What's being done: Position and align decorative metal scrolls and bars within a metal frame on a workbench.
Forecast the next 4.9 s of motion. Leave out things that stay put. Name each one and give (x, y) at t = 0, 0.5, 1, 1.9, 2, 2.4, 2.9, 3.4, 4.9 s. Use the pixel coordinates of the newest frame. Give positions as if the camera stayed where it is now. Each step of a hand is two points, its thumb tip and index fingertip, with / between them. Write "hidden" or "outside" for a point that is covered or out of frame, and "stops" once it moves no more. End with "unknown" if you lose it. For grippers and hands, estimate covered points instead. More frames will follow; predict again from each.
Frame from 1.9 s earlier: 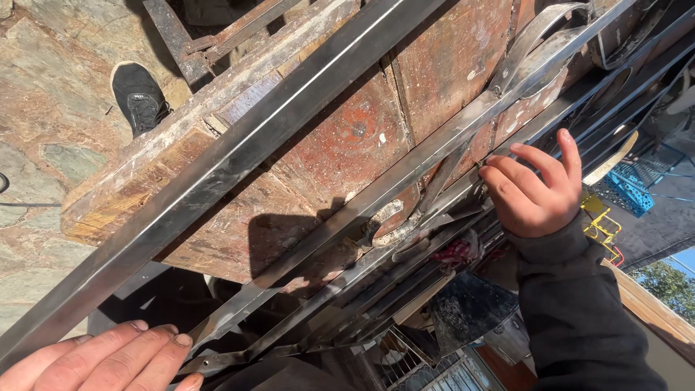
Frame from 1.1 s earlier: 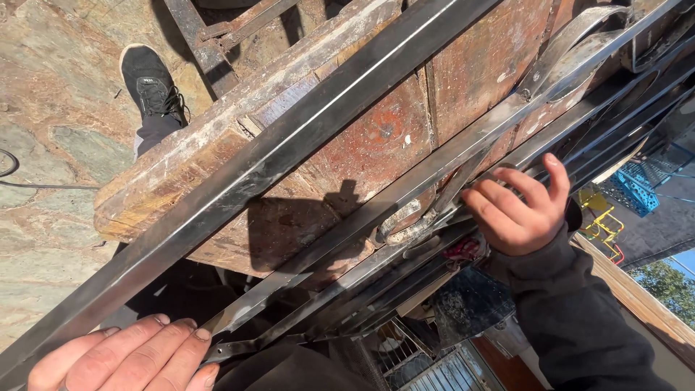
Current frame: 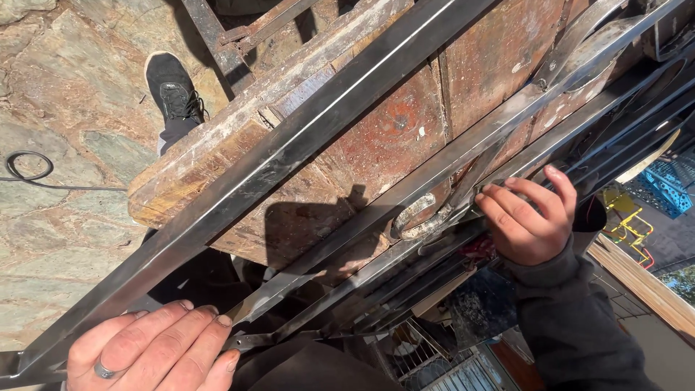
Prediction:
small dark piece of sandpaper: (484, 190) (490, 190) (492, 195) (408, 317) (415, 331) (490, 302) (480, 248) (462, 263) (441, 243)
left hand: (226, 345)/(221, 326) (230, 344)/(224, 329) (233, 345)/(226, 325) outside/(388, 390) (428, 382)/(463, 373) (476, 318)/(496, 308) (462, 277)/(473, 266) (468, 267)/(463, 262) (444, 245)/(442, 240)
right hand: (487, 200)/(481, 199) (482, 203)/(479, 201) (488, 206)/(485, 209) (421, 320)/(421, 308) (398, 316)/(400, 305) (425, 321)/(422, 306) (407, 316)/(405, 304) (407, 319)/(409, 307) (402, 320)/(412, 309)

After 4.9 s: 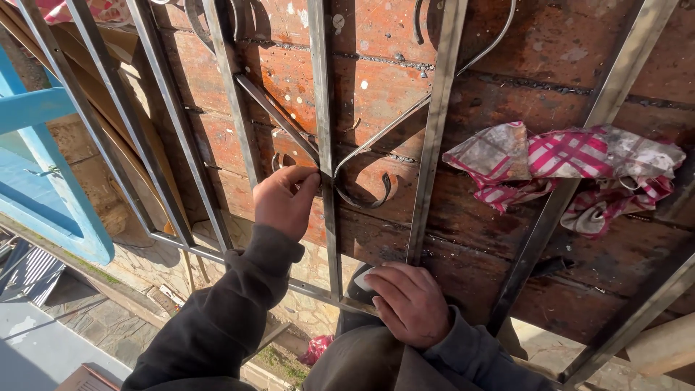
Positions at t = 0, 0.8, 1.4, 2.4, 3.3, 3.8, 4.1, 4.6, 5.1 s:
small dark piece of sandpaper: (321, 177) (318, 184) (311, 192) hidden hidden (267, 175) (285, 162) (262, 154) (265, 153)
left hand: (316, 177)/(317, 173) (309, 184)/(309, 179) (305, 189)/(305, 184) (310, 190)/(311, 185) (271, 197)/(276, 188) (259, 193)/(265, 178) (270, 194)/(278, 165) (260, 194)/(263, 165) (247, 182)/(262, 157)
right hand: (377, 297)/(370, 276) (368, 284)/(362, 262) (367, 283)/(362, 263) (366, 279)/(361, 259) (362, 275)/(359, 258) (351, 272)/(349, 253) (348, 261)/(345, 245) (353, 263)/(349, 251) (359, 272)/(355, 261)

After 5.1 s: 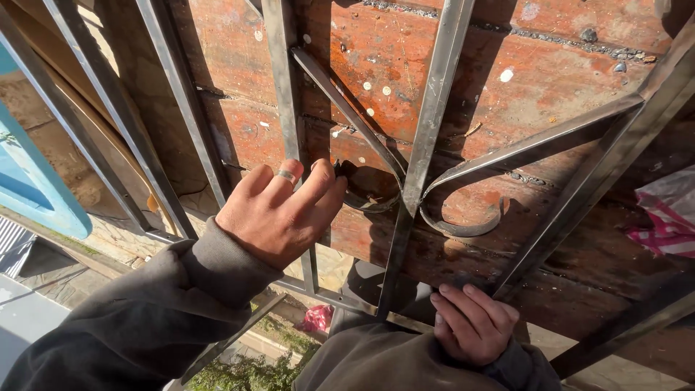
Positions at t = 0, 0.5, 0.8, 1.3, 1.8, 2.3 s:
small dark piece of sandpaper: (342, 171) (361, 197) (401, 204) (373, 207) (346, 176) (360, 181)
left hand: (315, 211)/(340, 178) (340, 227)/(363, 201) (382, 233)/(392, 195) (363, 245)/(376, 201) (343, 234)/(351, 195) (348, 225)/(362, 203)

